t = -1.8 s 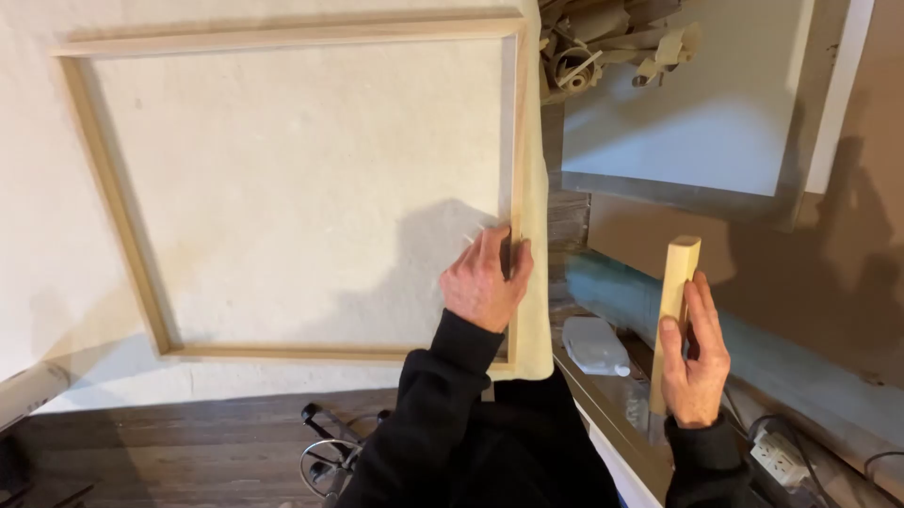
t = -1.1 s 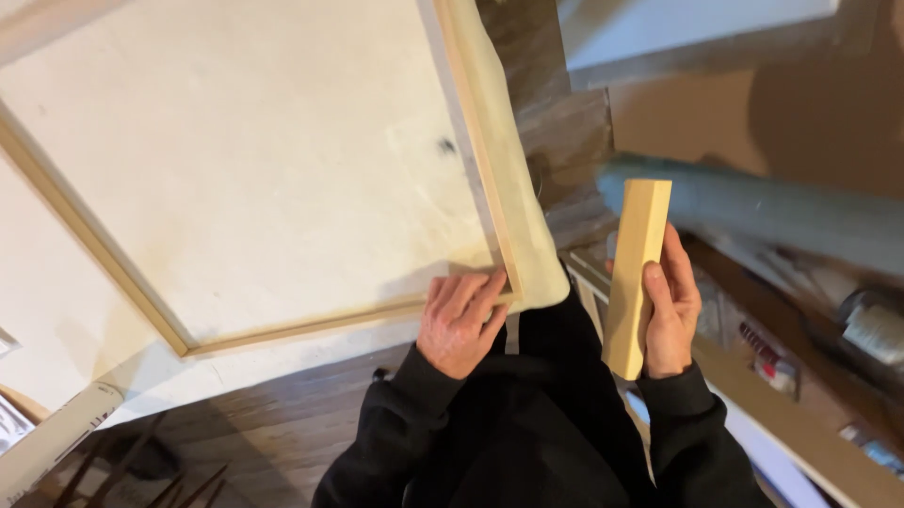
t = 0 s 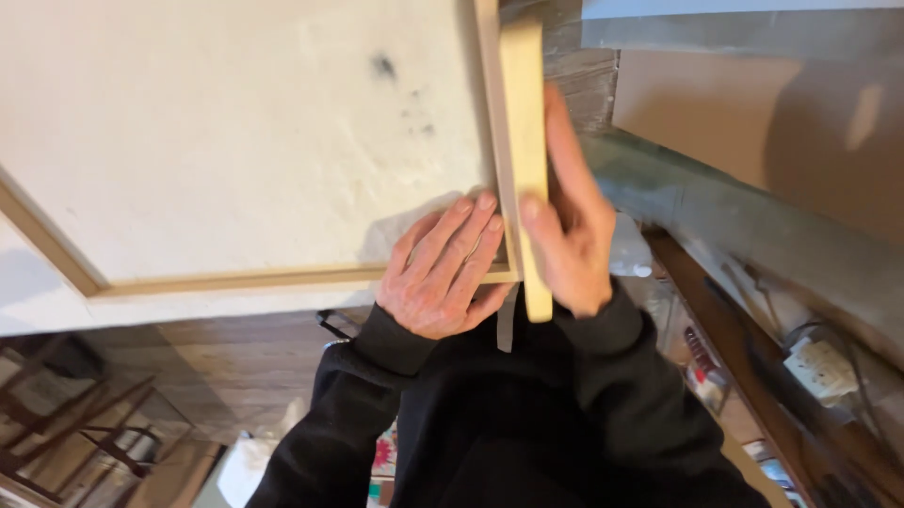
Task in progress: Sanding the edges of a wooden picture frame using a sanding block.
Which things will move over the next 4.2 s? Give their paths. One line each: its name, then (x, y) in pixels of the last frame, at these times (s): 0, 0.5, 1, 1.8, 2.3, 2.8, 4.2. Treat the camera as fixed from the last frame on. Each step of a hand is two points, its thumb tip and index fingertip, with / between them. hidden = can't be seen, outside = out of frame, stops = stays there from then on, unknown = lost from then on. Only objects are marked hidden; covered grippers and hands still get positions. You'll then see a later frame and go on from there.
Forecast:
wooden picture frame: (261, 127) (243, 195) (222, 177) (233, 137) (288, 109) (300, 110) (236, 167)
yellow sanding block: (528, 169) (535, 151) (523, 270) (539, 279) (552, 211) (527, 141) (542, 265)
left hand: (507, 268)/(492, 215) (512, 264)/(496, 210) (494, 267)/(483, 210) (510, 266)/(501, 205) (513, 256)/(507, 198) (508, 251)/(502, 196) (514, 246)/(501, 187)
right hand: (522, 205)/(547, 123) (526, 147)/(573, 39) (523, 250)/(549, 172) (533, 287)/(553, 208) (548, 235)/(568, 152) (528, 179)/(549, 101) (539, 275)/(570, 200)

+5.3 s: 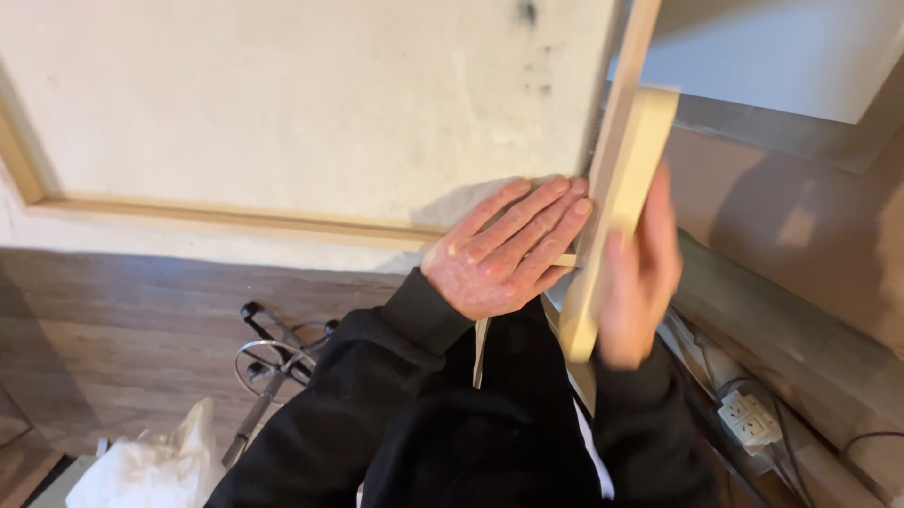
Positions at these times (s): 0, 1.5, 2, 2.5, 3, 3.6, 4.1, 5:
wooden picture frame: (318, 99) outside outside outside outside outside outside outside
yellow sanding block: (619, 223) (662, 87) outside outside outside outside outside outside
left hand: (569, 258)/(582, 195) outside outside outside outside outside outside outside
right hand: (616, 224)/(658, 161) (669, 85)/(704, 12) outside outside outside outside outside outside

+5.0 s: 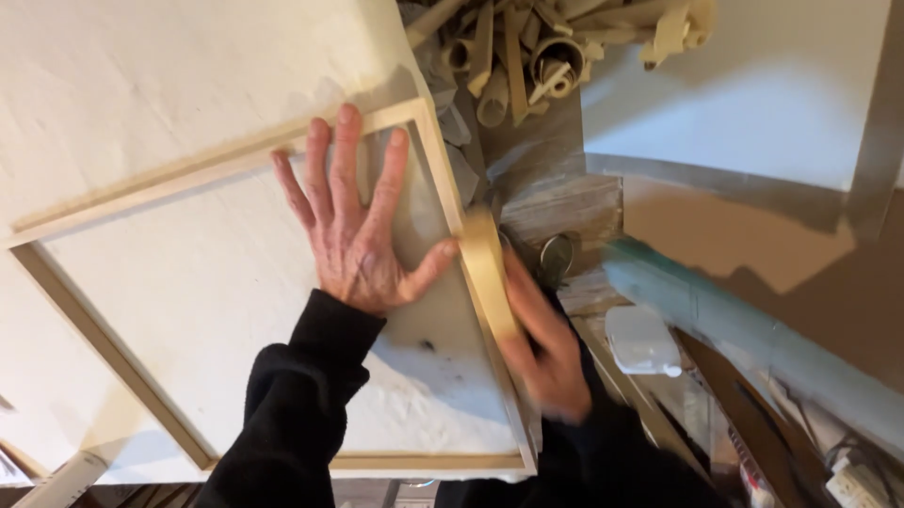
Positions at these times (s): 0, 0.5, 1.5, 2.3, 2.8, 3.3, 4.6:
wooden picture frame: (290, 310) (274, 324) (240, 356) (246, 363) hidden hidden (367, 349)
yellow sanding block: (497, 303) (498, 357) (488, 437) (448, 280) (633, 372) (622, 439) (614, 498)
left hand: (460, 237)/(395, 134) (444, 245)/(376, 138) (439, 248)/(366, 176) (400, 251)/(370, 203) unknown
right hand: (499, 326)/(498, 263) (499, 381)/(499, 324) (481, 437)/(504, 377) (462, 283)/(449, 247) (627, 371)/(660, 333) (620, 437)/(638, 400) (613, 489)/(638, 461)

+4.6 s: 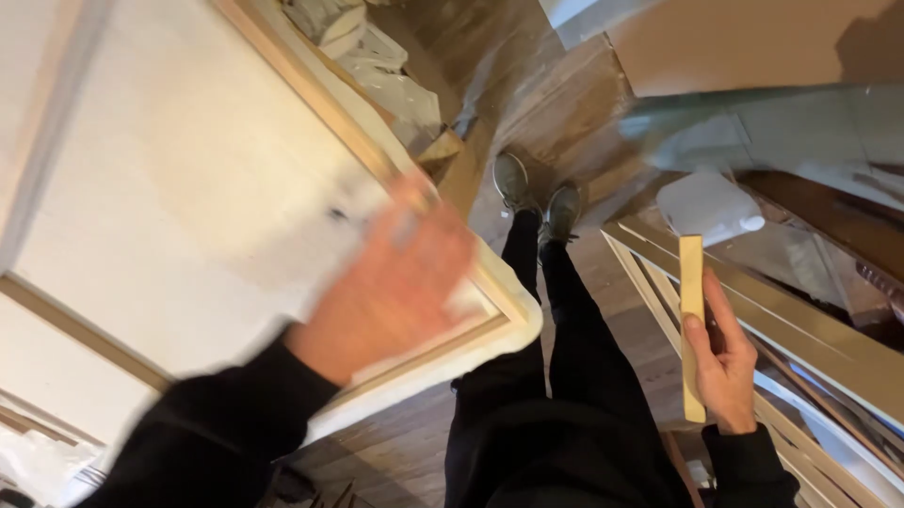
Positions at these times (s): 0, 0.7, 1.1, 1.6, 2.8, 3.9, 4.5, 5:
wooden picture frame: (226, 205) (217, 269) (192, 303) (152, 299) (255, 232) (255, 223) (262, 238) (269, 225)
yellow sanding block: (692, 327) (680, 334) (665, 324) (657, 303) (574, 256) (554, 271) (430, 164) (455, 192)
left hand: (477, 310)/(454, 260) (502, 348)/(483, 322) (477, 399)/(458, 394) (462, 412)/(430, 418) (534, 302)/(523, 289) (522, 295)/(510, 270) (521, 296)/(506, 272) (514, 294)/(497, 271)
right hand: (687, 318)/(709, 274) (674, 325)/(694, 279) (657, 314)/(673, 265) (652, 298)/(667, 250) (603, 243)/(563, 194) (561, 264)/(538, 219) (468, 212)/(449, 151) (490, 246)/(470, 193)

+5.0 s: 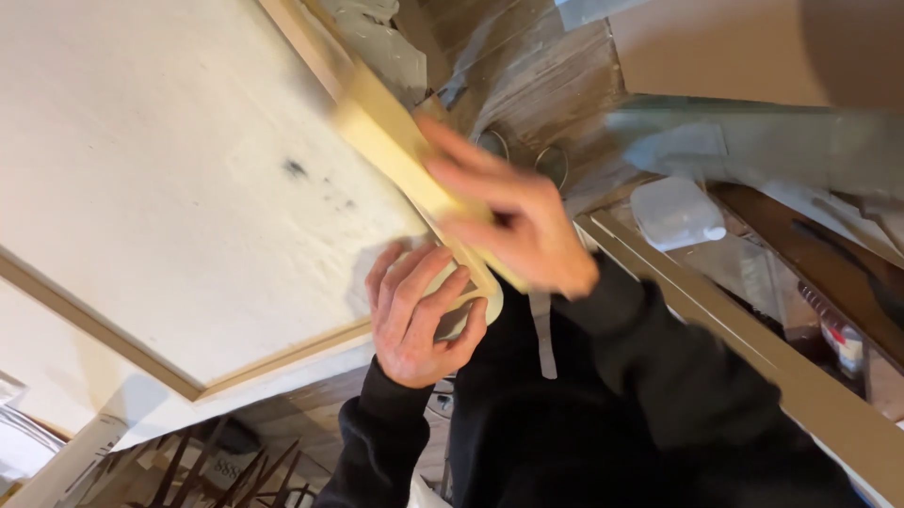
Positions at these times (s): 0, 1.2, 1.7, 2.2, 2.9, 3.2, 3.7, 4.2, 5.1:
wooden picture frame: (205, 183) (239, 182) (239, 182) (246, 177) (243, 278) (246, 287) (251, 296) (262, 293) (265, 293)
yellow sanding block: (428, 181) (621, 303) (620, 295) (613, 301) (504, 211) (530, 262) (494, 197) (507, 231) (541, 277)
left hand: (475, 299)/(461, 273) (489, 297)/(492, 257) (489, 324)/(486, 280) (495, 333)/(495, 307) (503, 307)/(457, 233) (510, 306)/(450, 225) stops
right hand: (457, 245)/(443, 185) (625, 326)/(632, 283) (624, 320)/(632, 278) (615, 327)/(622, 283) (513, 251)/(517, 178) (521, 272)/(529, 200) (498, 245)/(509, 169) (509, 263)/(523, 186) (535, 281)/(542, 213)

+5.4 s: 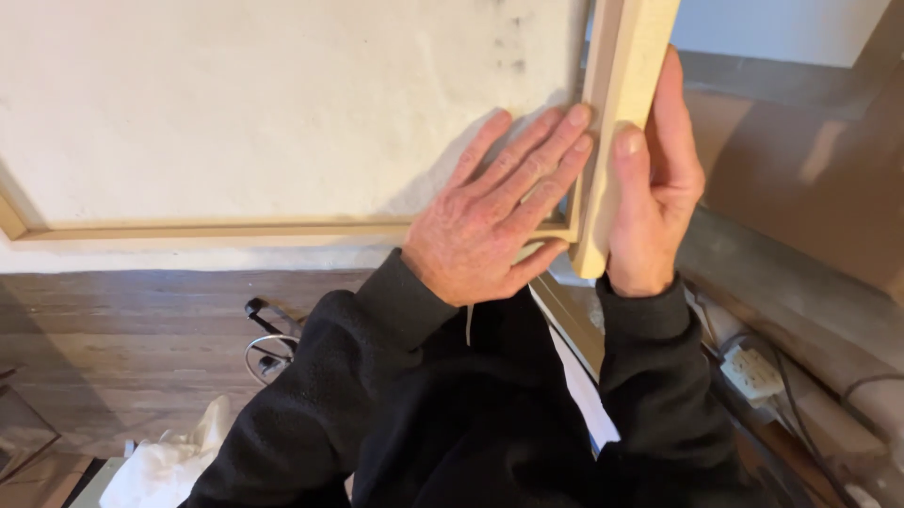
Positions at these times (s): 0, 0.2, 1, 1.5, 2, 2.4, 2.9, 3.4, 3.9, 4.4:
wooden picture frame: (290, 99) (273, 79) (275, 99) (261, 87) (249, 62) (232, 8) outside outside outside outside
yellow sanding block: (624, 127) (596, 252) (607, 186) (601, 229) (605, 238) (604, 250) outside outside (765, 21) (697, 155)
left hand: (567, 242)/(581, 130) (569, 244)/(581, 123) (561, 250)/(574, 127) (560, 244)/(566, 126) (568, 247)/(574, 122) (560, 237)/(574, 111) (562, 231)/(573, 101) (563, 209)/(591, 109) (608, 168)/(572, 13) (642, 43)/outside
right hand: (618, 151)/(655, 85) (596, 248)/(629, 179) (593, 194)/(626, 133) (587, 244)/(610, 195) (607, 224)/(635, 154) (594, 243)/(622, 181) (620, 40)/outside outside (774, 9)/outside (702, 152)/(739, 116)

